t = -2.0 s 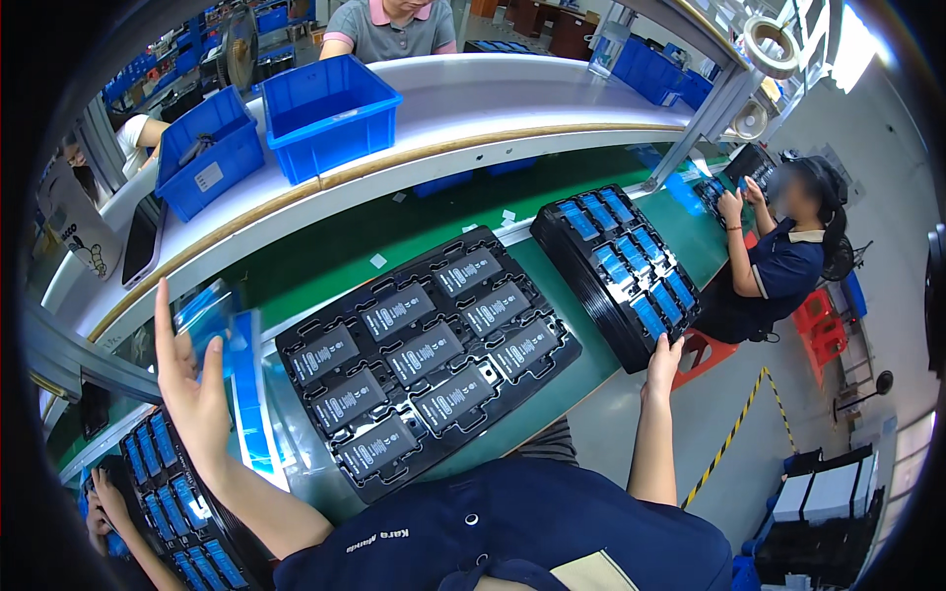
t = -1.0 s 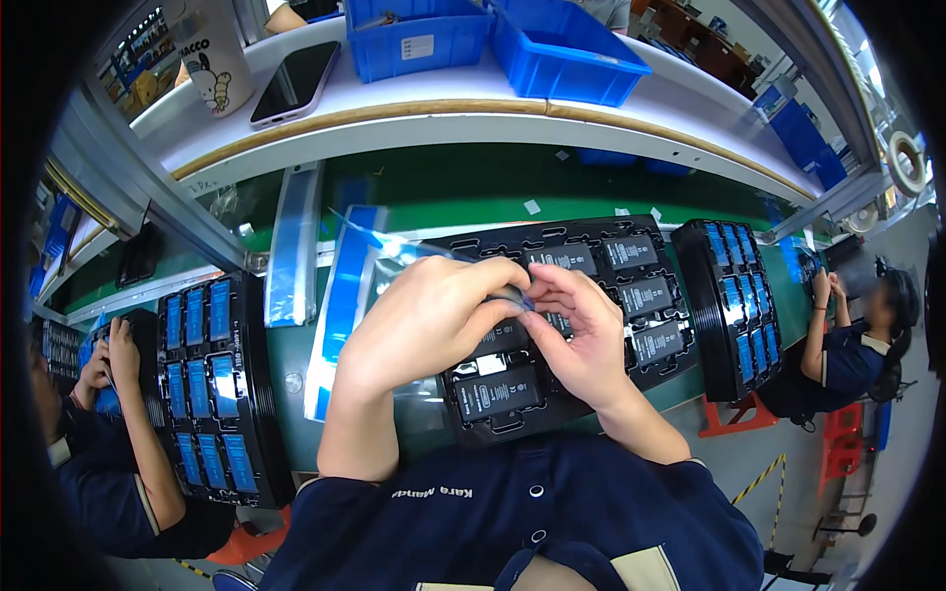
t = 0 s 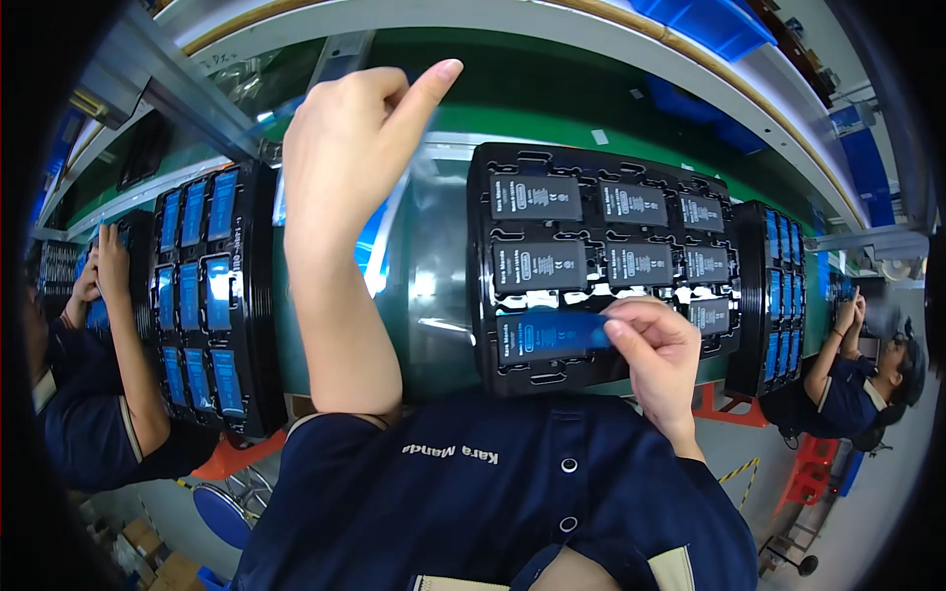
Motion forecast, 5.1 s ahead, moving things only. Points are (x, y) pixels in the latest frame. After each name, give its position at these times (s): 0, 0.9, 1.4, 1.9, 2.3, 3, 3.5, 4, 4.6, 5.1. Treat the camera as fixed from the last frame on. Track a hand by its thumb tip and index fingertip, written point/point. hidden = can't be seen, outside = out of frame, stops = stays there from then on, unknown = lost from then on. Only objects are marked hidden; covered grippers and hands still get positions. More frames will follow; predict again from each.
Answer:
clear backing strip with blue films: (429, 133) (437, 179) (481, 154) (569, 219) (516, 163) (528, 182) (527, 204) (476, 249) (402, 188) (467, 199)
blue protective film: (562, 331) (546, 339) stops
blue protective film: hidden hidden hidden hidden hidden hidden (563, 234) (548, 257) (567, 247) (542, 268)
left hand: (453, 72)/(396, 128) (485, 87)/(431, 118) (490, 138)/(489, 118) (528, 255)/(625, 193) (507, 164)/(522, 141) (514, 181)/(532, 160) (533, 241)/(530, 220) (456, 216)/(433, 210) (362, 183)/(381, 177) (452, 232)/(454, 227)
right hand: (608, 329)/(611, 304) (581, 338)/(588, 310) (576, 340)/(581, 307) (598, 278)/(604, 222) (560, 374)/(553, 327) (556, 351)/(560, 324) (589, 256)/(592, 236) (592, 258)/(597, 234) (605, 253)/(613, 230) (584, 266)/(589, 243)

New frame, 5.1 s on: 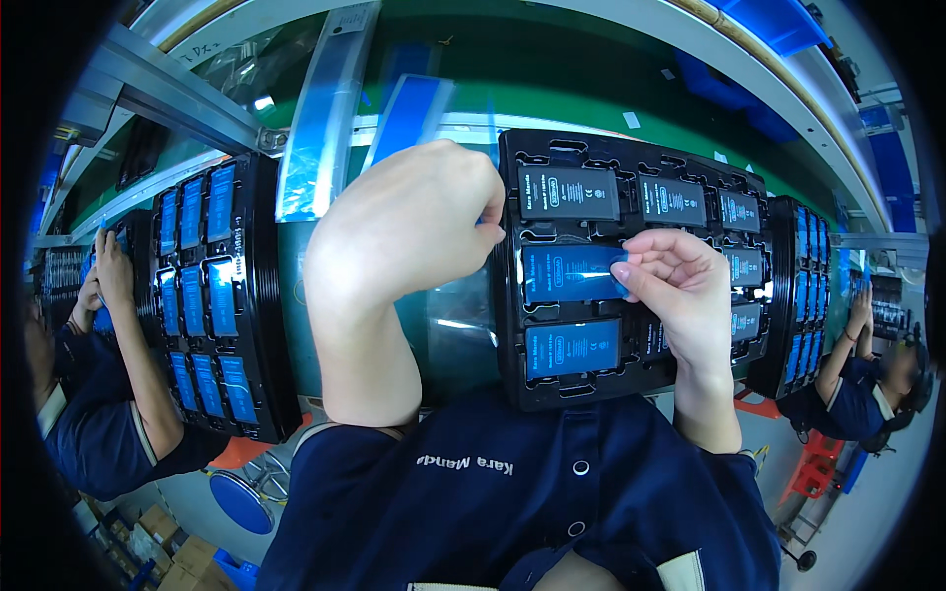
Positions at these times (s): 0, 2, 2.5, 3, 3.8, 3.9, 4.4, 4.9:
clear backing strip with blue films: (491, 192) hidden hidden (494, 103) (574, 130) (574, 130) (461, 62) (492, 47)
blue protective film: hidden hidden hidden hidden (635, 171) (627, 172) (633, 118) (569, 193)
left hand: (474, 229)/(476, 223) (536, 234)/(487, 218) (523, 225)/(473, 216) (482, 167)/(475, 158) (593, 178)/(624, 130) (603, 178)/(592, 166) (425, 85)/(384, 109) (453, 56)/(411, 80)

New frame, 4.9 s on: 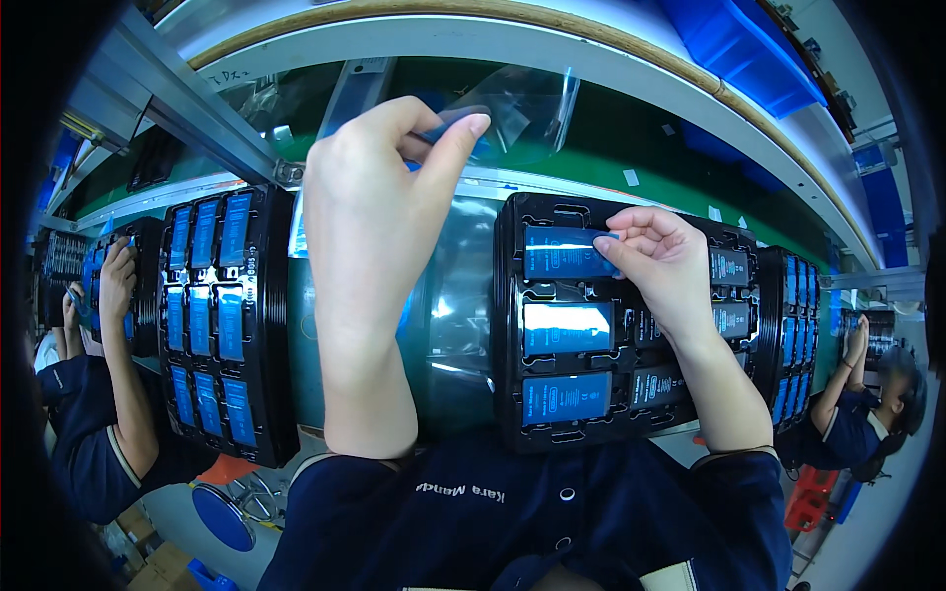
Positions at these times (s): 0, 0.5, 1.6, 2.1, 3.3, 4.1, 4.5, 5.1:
clear backing strip with blue films: (510, 115) (512, 115) (548, 284) (524, 264) (459, 269) (449, 329) stops
blue protective film: hidden hidden hidden (601, 245) (570, 276) (668, 259) stops
left hand: (474, 122)/(433, 139) (481, 123)/(443, 137) (562, 279)/(535, 277) (591, 253)/(607, 217) (463, 153)/(455, 154) (428, 163)/(426, 162) (442, 170)/(430, 157) (443, 171)/(432, 165)
right hand: (598, 245)/(605, 223) (598, 245)/(603, 223) (612, 236)/(614, 186) (604, 269)/(606, 225) (600, 315)/(602, 306) (686, 260)/(689, 244) (685, 261)/(687, 247) (679, 265)/(682, 252)

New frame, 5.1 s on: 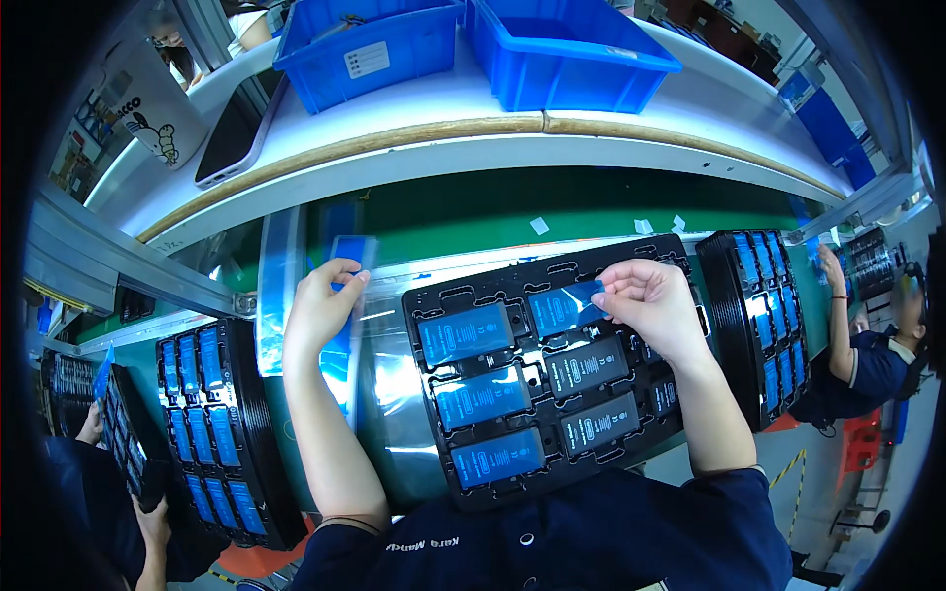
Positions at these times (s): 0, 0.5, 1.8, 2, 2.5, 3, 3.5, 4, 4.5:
clear backing strip with blue films: hidden hidden hidden hidden hidden hidden hidden (337, 373) (442, 361)
left hand: (364, 277)/(358, 272) (386, 298)/(383, 265) (421, 384)/(406, 344) (423, 386)/(407, 344) (397, 419)/(361, 375) (334, 413)/(309, 377) (354, 416)/(330, 386) (332, 410)/(315, 390) (457, 365)/(438, 340)
right hand: (598, 299)/(599, 284) (596, 305)/(592, 273) (585, 302)/(583, 282) (586, 301)/(585, 280) (586, 303)/(585, 280) (591, 300)/(590, 280) (588, 289)/(590, 273) (596, 315)/(593, 290) (598, 327)/(596, 308)

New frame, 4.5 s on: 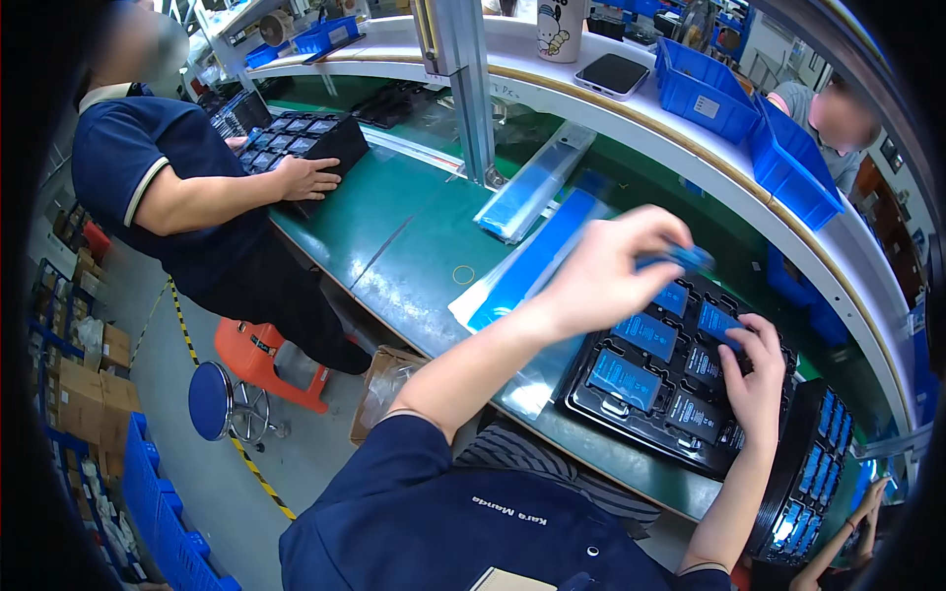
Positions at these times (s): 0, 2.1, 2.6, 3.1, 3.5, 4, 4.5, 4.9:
clear backing strip with blue films: (673, 262) (658, 173) (662, 171) (688, 218) (706, 311) (703, 366) (707, 326) (678, 238)
blue protective film: hidden hidden hidden hidden hidden hidden (713, 378) (754, 392)
left hand: (676, 271)/(682, 246) (646, 150)/(650, 132) (647, 154)/(653, 137) (663, 229)/(679, 215) (692, 361)/(733, 346) (689, 372)/(720, 364) (687, 383)/(686, 359) (673, 226)/(636, 238)
right hand: (729, 352)/(736, 336) (725, 379)/(732, 368) (724, 379)/(730, 367) (714, 385)/(736, 352) (697, 374)/(715, 349) (689, 383)/(713, 370) (701, 402)/(712, 385) (770, 418)/(775, 407)

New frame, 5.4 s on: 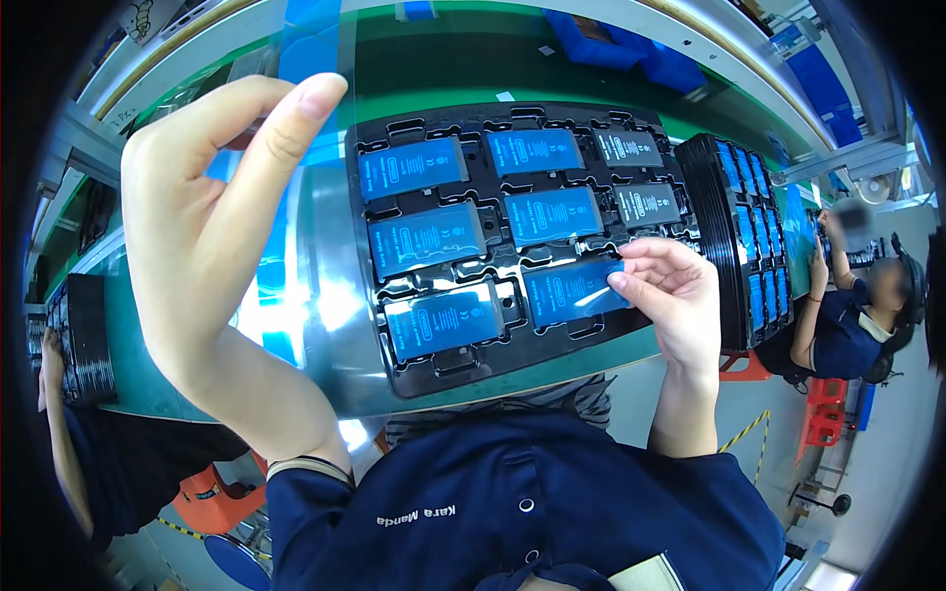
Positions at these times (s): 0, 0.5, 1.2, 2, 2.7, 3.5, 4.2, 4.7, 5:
clear backing strip with blue films: (313, 81) (322, 86) (348, 101) (400, 140) (445, 177) (442, 182) (440, 189) (462, 202) (598, 347)
blue protective film: hidden hidden hidden (604, 310) (661, 261) (652, 264) (650, 263) (648, 265) (675, 269)
left hand: (319, 101)/(296, 116) (333, 109)/(308, 120) (344, 142)/(334, 122) (570, 309)/(576, 283) (392, 207)/(359, 195) (384, 223)/(369, 180) (377, 230)/(362, 191) (414, 267)/(389, 212) (582, 492)/(537, 340)
right hand: (615, 280)/(620, 246) (612, 275)/(617, 247) (606, 275)/(611, 249) (581, 319)/(596, 290) (693, 254)/(697, 228) (684, 260)/(689, 240) (684, 260)/(687, 244) (676, 264)/(681, 246) (653, 302)/(676, 232)

